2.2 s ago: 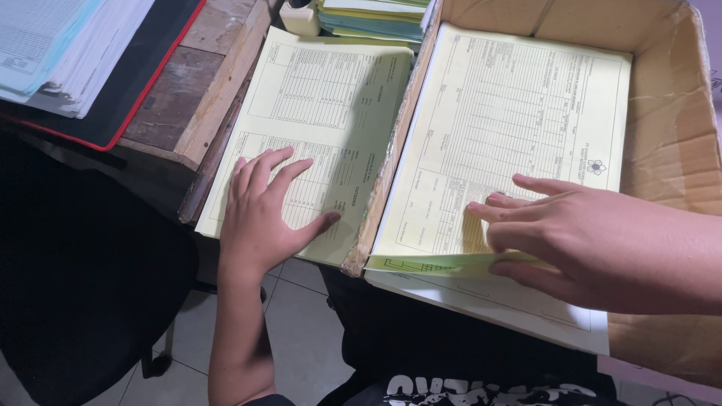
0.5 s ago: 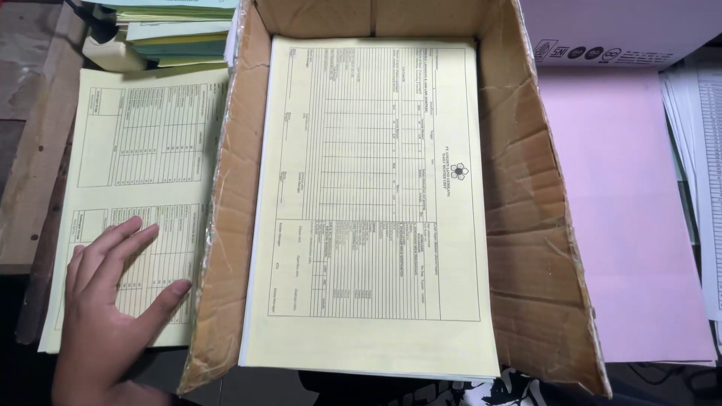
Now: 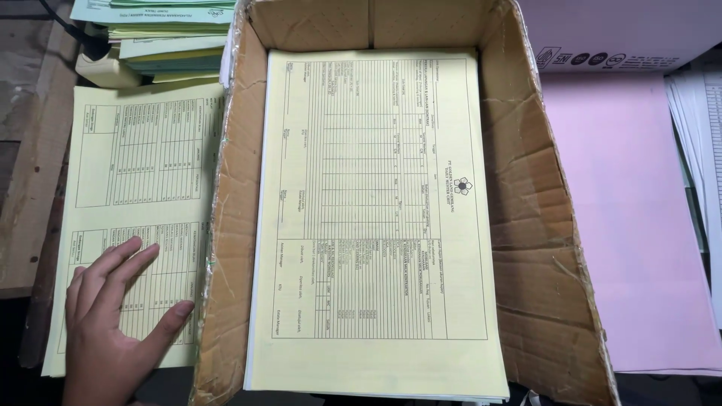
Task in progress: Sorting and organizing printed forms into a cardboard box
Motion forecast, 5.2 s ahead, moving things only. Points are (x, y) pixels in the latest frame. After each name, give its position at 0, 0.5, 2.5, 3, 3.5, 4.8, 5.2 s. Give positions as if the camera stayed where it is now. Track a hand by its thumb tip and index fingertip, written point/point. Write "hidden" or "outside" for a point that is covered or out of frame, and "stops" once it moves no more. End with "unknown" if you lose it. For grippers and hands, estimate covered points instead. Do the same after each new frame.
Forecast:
yellow form with flower logo: (375, 217) (375, 217) (375, 217) (375, 217) (375, 217) (402, 256) (422, 270)
white checklist form: (713, 169) (713, 169) (713, 169) (713, 169) (713, 169) outside outside

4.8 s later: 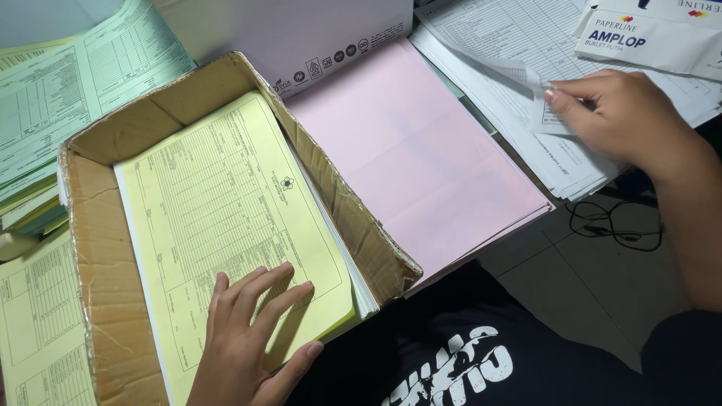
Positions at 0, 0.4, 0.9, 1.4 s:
white checklist form: (541, 51) (609, 39) (533, 55) (513, 69)
left hand: (317, 344)/(309, 290) (324, 348)/(310, 290) (322, 349)/(309, 291) (286, 332)/(279, 338)
right hand: (554, 97)/(548, 90) (669, 17)/(650, 16) (567, 111)/(554, 97) (515, 147)/(509, 102)

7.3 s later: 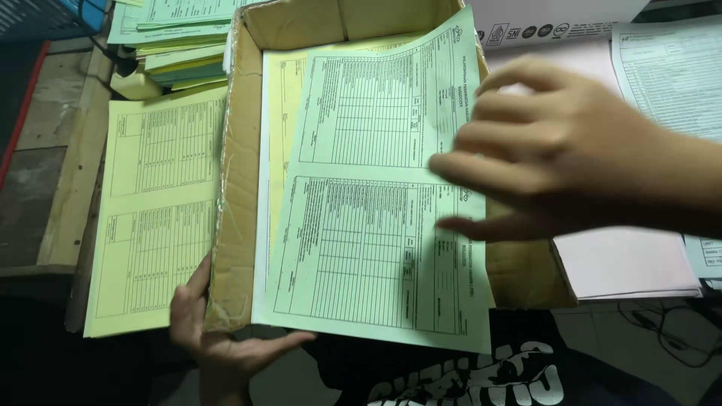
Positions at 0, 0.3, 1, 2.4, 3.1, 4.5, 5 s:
green printed form: (381, 180) (365, 180) (344, 181) (328, 188) (343, 189) (354, 181) (354, 181)
white checklist form: (683, 96) (683, 96) (683, 96) (683, 96) (683, 96) outside outside
left hand: (278, 306)/(200, 272) (318, 324)/(206, 265) (290, 323)/(223, 264) (282, 315)/(173, 296) (322, 328)/(323, 328) (371, 290)/(375, 227) (405, 338)/(382, 241)
right hand: (441, 231)/(444, 166) (424, 353)/(353, 249) (445, 349)/(362, 250) (433, 338)/(372, 265) (465, 329)/(412, 297) (686, 181)/(688, 130) (699, 174)/(703, 143)

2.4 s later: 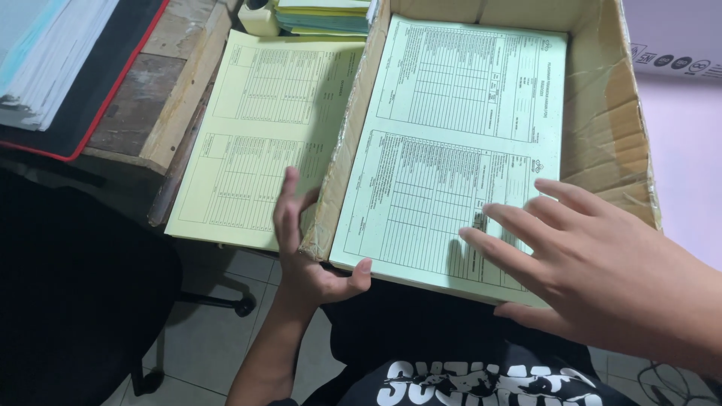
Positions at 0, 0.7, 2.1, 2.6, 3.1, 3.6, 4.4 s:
green printed form: (457, 147) (472, 150) (472, 150) (472, 150) (481, 157) (478, 190) (480, 155)
left hand: (367, 254)/(300, 200) (416, 272)/(417, 271) (455, 258)/(476, 200) (477, 311)/(485, 213) (484, 275)/(486, 279) (513, 315)/(474, 307) (507, 297)/(543, 294)
right hand: (503, 320)/(467, 233) (553, 315)/(507, 270) outside outside outside outside outside

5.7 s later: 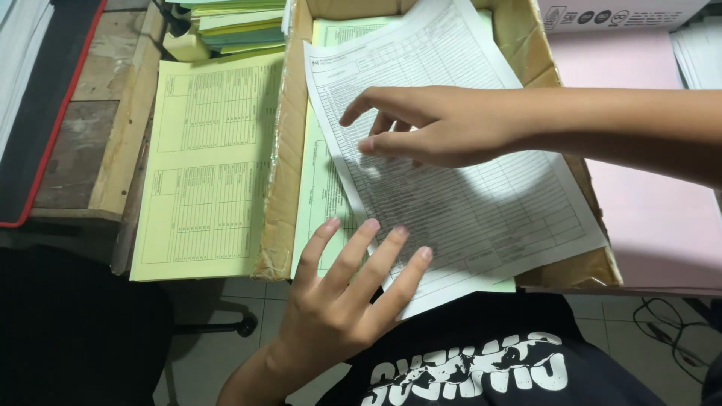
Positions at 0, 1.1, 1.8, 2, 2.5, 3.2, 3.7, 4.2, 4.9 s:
white checklist form: (451, 164) (387, 125) (387, 125) (387, 125) (391, 126) (390, 126) (418, 112) stops
blank pink sheet: (643, 186) (643, 186) (643, 186) (643, 186) (643, 186) (643, 186) (643, 186) (622, 127) (624, 128)
left hand: (427, 283)/(419, 256) (311, 308)/(248, 158) (335, 273)/(250, 168) (350, 275)/(301, 206) (351, 244)/(368, 229) (382, 197)/(369, 148) (397, 272)/(449, 224) (421, 286)/(455, 215) (506, 305)/(561, 222)
right hand: (365, 148)/(347, 130) (501, 236)/(479, 162) (492, 284)/(473, 198) (495, 289)/(465, 198) (481, 250)/(437, 228) (461, 239)/(428, 217) (624, 162)/(599, 143) (574, 279)/(554, 180) (630, 197)/(612, 190)

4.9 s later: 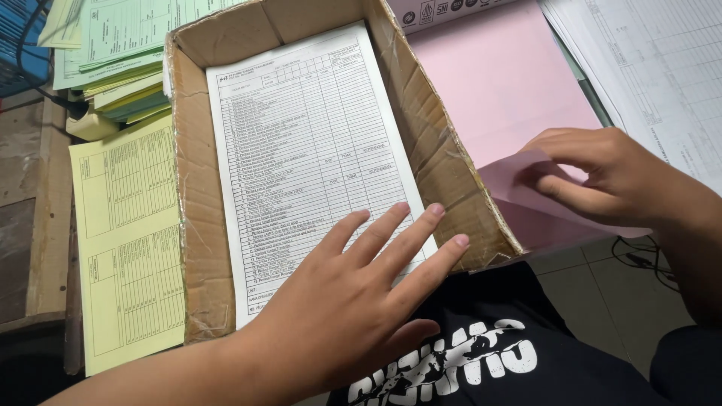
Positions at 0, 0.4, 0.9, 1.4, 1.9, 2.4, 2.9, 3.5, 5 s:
blank pink sheet: (513, 118) (534, 132) (413, 130) (333, 165) (295, 159) (291, 184) stops
yellow form with two tables: (128, 235) (128, 235) (128, 235) (128, 235) (128, 235) (129, 234) (130, 239) (132, 232) (279, 161)
left hand: (437, 328)/(460, 239) (441, 320)/(457, 219) (371, 226)/(371, 171) (243, 226)/(247, 229) (110, 274)/(99, 230) (197, 318)/(171, 264) (145, 328)/(120, 269) (132, 324)/(120, 284) (298, 311)/(312, 284)
right hand: (534, 182)/(519, 179) (603, 93)/(568, 84) (442, 272)/(383, 233) (410, 313)/(351, 248) (349, 276)/(312, 262) (253, 261)/(173, 231) (238, 228)/(166, 220) (273, 221)/(184, 212) (413, 183)/(371, 171)

